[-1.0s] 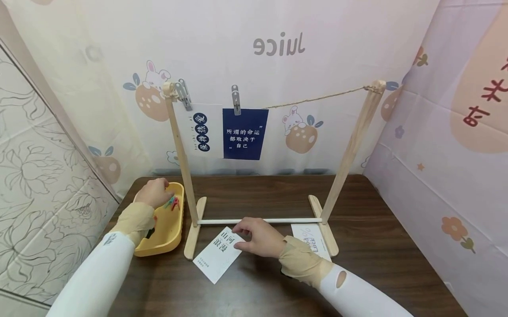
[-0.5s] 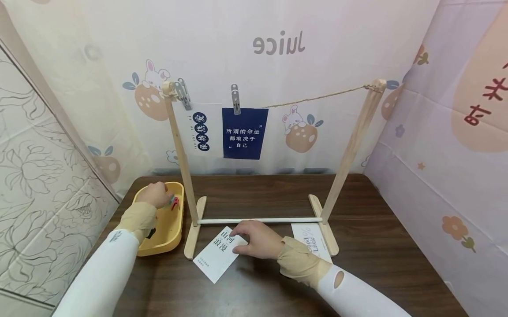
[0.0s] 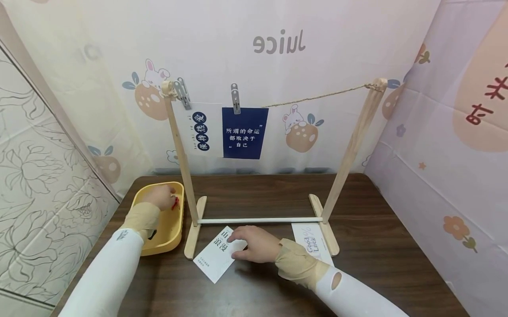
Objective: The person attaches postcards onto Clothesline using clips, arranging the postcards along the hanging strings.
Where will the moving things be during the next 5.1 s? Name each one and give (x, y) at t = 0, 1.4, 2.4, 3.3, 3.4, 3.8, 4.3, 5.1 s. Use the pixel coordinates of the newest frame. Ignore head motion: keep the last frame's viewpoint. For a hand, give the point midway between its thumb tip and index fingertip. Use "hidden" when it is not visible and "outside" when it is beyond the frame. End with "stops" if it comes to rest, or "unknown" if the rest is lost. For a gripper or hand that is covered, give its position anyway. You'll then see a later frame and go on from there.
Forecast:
white postcard with large Chinese characters: (219, 254) (218, 254) (240, 265) (242, 266) (242, 266) (242, 267) (241, 266) (242, 260)
left hand: (181, 196) (174, 209) (168, 215) (167, 212) (166, 211) (164, 204) (158, 199) (159, 195)
right hand: (238, 250) (236, 266) (259, 269) (257, 255) (257, 255) (257, 256) (258, 255) (256, 247)

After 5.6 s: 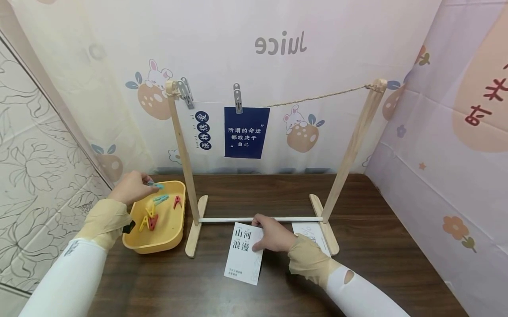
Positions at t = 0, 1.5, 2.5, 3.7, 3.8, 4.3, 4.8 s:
white postcard with large Chinese characters: (245, 253) (255, 226) (265, 216) (270, 202) (271, 200) (274, 193) (276, 188)
teal plastic clip: (156, 185) (161, 174) (166, 175) (170, 172) (171, 171) (179, 169) (188, 167)
left hand: (162, 191) (167, 176) (171, 178) (174, 174) (176, 173) (184, 174) (193, 170)
right hand: (261, 242) (269, 223) (278, 209) (285, 194) (286, 193) (289, 185) (292, 180)

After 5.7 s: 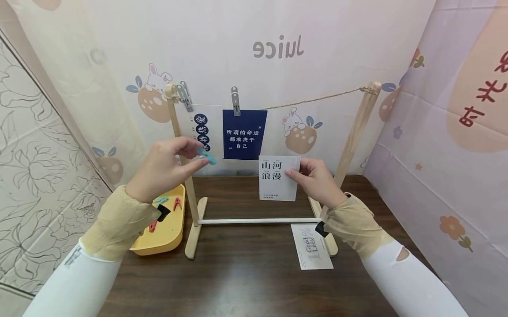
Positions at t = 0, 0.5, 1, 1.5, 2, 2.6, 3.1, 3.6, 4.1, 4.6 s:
white postcard with large Chinese characters: (279, 179) (280, 172) (282, 168) (284, 164) (284, 160) (285, 153) (287, 148) (288, 142) (290, 136) (288, 132)
teal plastic clip: (207, 157) (218, 147) (228, 139) (238, 134) (246, 129) (256, 118) (262, 111) (268, 105) (275, 101) (283, 99)
left hand: (212, 156) (222, 146) (234, 137) (244, 132) (252, 128) (264, 117) (269, 110) (274, 103) (282, 95) (290, 92)
right hand: (293, 170) (294, 164) (297, 159) (298, 155) (299, 151) (301, 142) (301, 137) (302, 131) (304, 124) (303, 120)

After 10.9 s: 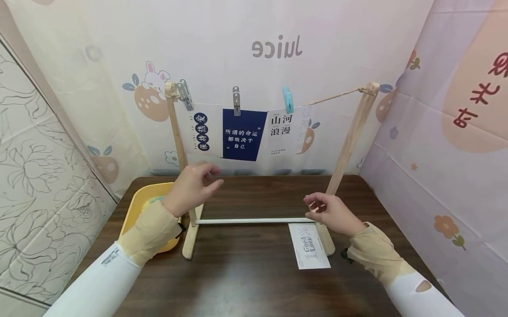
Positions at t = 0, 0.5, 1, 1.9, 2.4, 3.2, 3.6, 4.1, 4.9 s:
left hand: (228, 178) (219, 183) (216, 188) (183, 184) (172, 183) (163, 202) (164, 207) (161, 212) (162, 212)
right hand: (314, 210) (314, 225) (313, 237) (311, 249) (312, 250) (307, 251) stops

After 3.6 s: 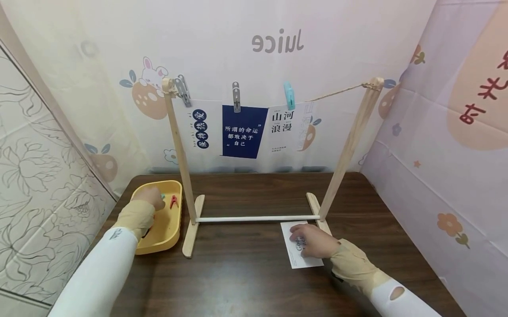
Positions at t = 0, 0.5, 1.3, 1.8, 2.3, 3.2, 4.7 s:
left hand: (163, 206) (161, 211) (161, 210) (162, 211) (164, 204) (163, 202) (154, 192)

